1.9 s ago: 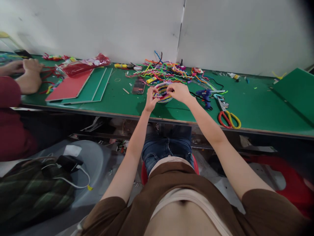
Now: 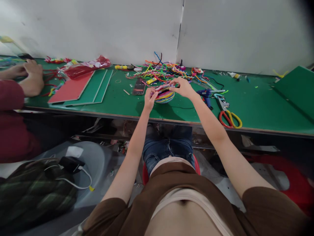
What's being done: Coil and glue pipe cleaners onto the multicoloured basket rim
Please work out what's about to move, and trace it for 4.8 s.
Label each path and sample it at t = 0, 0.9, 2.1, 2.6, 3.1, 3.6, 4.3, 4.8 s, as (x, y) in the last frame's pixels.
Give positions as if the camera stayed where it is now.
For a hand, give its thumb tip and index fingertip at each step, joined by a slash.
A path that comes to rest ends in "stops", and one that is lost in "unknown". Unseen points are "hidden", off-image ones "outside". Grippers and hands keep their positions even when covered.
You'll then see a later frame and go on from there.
black pipe cleaner: hidden (178, 108) (175, 110) (176, 110) (176, 109) (175, 109) (169, 91) (169, 90)
left hand: (157, 92)/(155, 95) (159, 95)/(156, 94) (158, 98)/(156, 89) (158, 99)/(156, 94) (159, 97)/(157, 94) (160, 95)/(159, 92) (156, 93)/(154, 91) (159, 94)/(156, 87)
right hand: (170, 89)/(169, 85) (167, 93)/(167, 94) (165, 95)/(164, 95) (164, 95)/(163, 96) (164, 95)/(163, 96) (164, 94)/(163, 95) (165, 91)/(165, 91) (166, 91)/(166, 92)

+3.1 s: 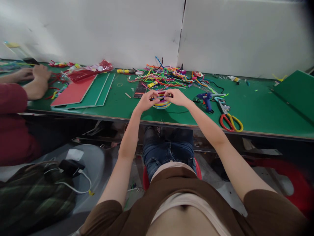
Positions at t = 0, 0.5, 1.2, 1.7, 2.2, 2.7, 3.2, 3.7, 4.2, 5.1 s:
black pipe cleaner: (177, 113) (176, 112) (170, 95) (170, 94) (169, 94) (169, 93) (169, 94) (182, 95) (182, 104) (166, 93)
blue hot glue gun: (205, 99) (205, 99) (205, 99) (205, 99) (205, 99) (205, 99) (205, 99) (205, 99) (205, 98) (183, 99)
left hand: (160, 100)/(158, 98) (161, 99)/(160, 96) (157, 96)/(155, 94) (160, 97)/(157, 91) (160, 99)/(158, 95) (161, 100)/(159, 96) (162, 98)/(162, 97) (162, 95)/(163, 94) (166, 98)/(163, 98) (161, 90)/(159, 95)

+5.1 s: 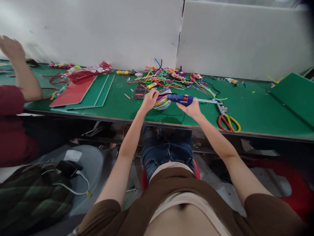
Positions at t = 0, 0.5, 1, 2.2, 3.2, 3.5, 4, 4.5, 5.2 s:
black pipe cleaner: (165, 94) (165, 95) (165, 95) (179, 97) (166, 94) (166, 96) (167, 96) (168, 96) (185, 95)
blue hot glue gun: (182, 100) (179, 98) (179, 98) (201, 103) stops
left hand: (160, 91)/(158, 96) (160, 92)/(158, 97) (160, 93)/(159, 97) (162, 93)/(160, 97) (163, 93)/(161, 97) (161, 93)/(160, 97) (161, 94)/(158, 100) (161, 98)/(160, 102) (165, 103)/(164, 102)
right hand: (176, 104)/(180, 101) (176, 102)/(179, 100) (176, 102)/(179, 101) (201, 109)/(208, 103) (168, 94)/(167, 96) (167, 97)/(167, 97) (167, 96)/(168, 97) (166, 98)/(166, 96) (164, 100)/(166, 101)

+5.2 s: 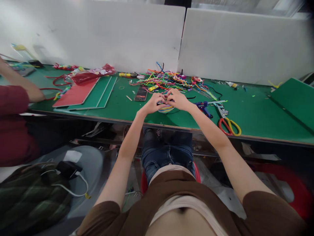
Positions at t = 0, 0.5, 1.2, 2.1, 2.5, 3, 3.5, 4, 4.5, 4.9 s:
multicoloured pipe cleaner basket: (165, 104) (166, 103) (165, 99) (163, 93) stops
black pipe cleaner: (186, 98) (186, 98) (171, 101) (166, 96) (172, 93) (173, 94) (173, 95) (172, 94) (171, 93) (169, 94)
left hand: (166, 106)/(165, 104) (164, 103)/(164, 102) (159, 104)/(159, 104) (160, 97)/(161, 98) (170, 92)/(169, 91) (170, 93)/(169, 94) (169, 94)/(168, 96) (168, 89)/(168, 92) (165, 86)/(165, 89) (148, 88)/(148, 91)
right hand: (166, 103)/(167, 104) (166, 101)/(165, 93) (169, 102)/(167, 95) (168, 99)/(166, 90) (167, 97)/(170, 88) (167, 96)/(170, 89) (167, 96)/(172, 89) (168, 97)/(170, 91) (169, 96)/(169, 93) (170, 95)/(171, 93)

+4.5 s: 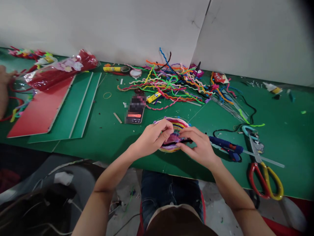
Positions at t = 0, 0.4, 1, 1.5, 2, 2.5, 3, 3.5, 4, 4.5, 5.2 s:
multicoloured pipe cleaner basket: (172, 134) (170, 133) (170, 131) (170, 129) (171, 128) (170, 128) (169, 127) (167, 127) stops
black pipe cleaner: (182, 142) (178, 139) (181, 132) (185, 133) (183, 132) (179, 130) (180, 128) (178, 126) (176, 125) (179, 126) (180, 126)
left hand: (171, 129)/(170, 134) (142, 122)/(142, 124) (167, 138)/(166, 132) (174, 135)/(176, 133) (171, 133)/(174, 132) (172, 133)/(173, 133) (166, 129)/(167, 131) (164, 127)/(160, 130) (162, 126)/(162, 124) (173, 132)/(168, 126) (175, 132)/(168, 128)
right hand: (177, 144)/(178, 138) (179, 141)/(181, 136) (177, 132)/(177, 130) (180, 133)/(179, 131) (179, 132)/(179, 132) (179, 128)/(177, 131) (179, 128)/(179, 123) (178, 125)/(178, 127) (175, 125)/(173, 126) (173, 125)/(171, 126) (172, 126)/(171, 128)

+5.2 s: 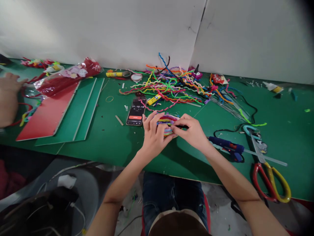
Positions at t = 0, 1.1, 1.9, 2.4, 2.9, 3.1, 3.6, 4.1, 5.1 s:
multicoloured pipe cleaner basket: (165, 126) (165, 124) (166, 125) (167, 126) (171, 135) (171, 135) (171, 130) (171, 129) (185, 125)
black pipe cleaner: (179, 127) (179, 126) (177, 127) (176, 125) (171, 128) (172, 130) (172, 128) (174, 124) (199, 117)
left hand: (174, 132)/(168, 129) (170, 130)/(166, 125) (170, 129)/(168, 126) (166, 129)/(167, 129) (162, 126)/(165, 131) (167, 128)/(169, 133) (163, 125)/(165, 130) (166, 129)/(166, 127) (180, 124)/(182, 121)
right hand: (172, 127)/(171, 128) (174, 126)/(170, 128) (174, 126)/(171, 126) (172, 126)/(171, 126) (173, 130)/(173, 133) (173, 132)/(176, 136) (180, 128)/(184, 125) (182, 125)/(179, 125) (233, 165)/(242, 171)

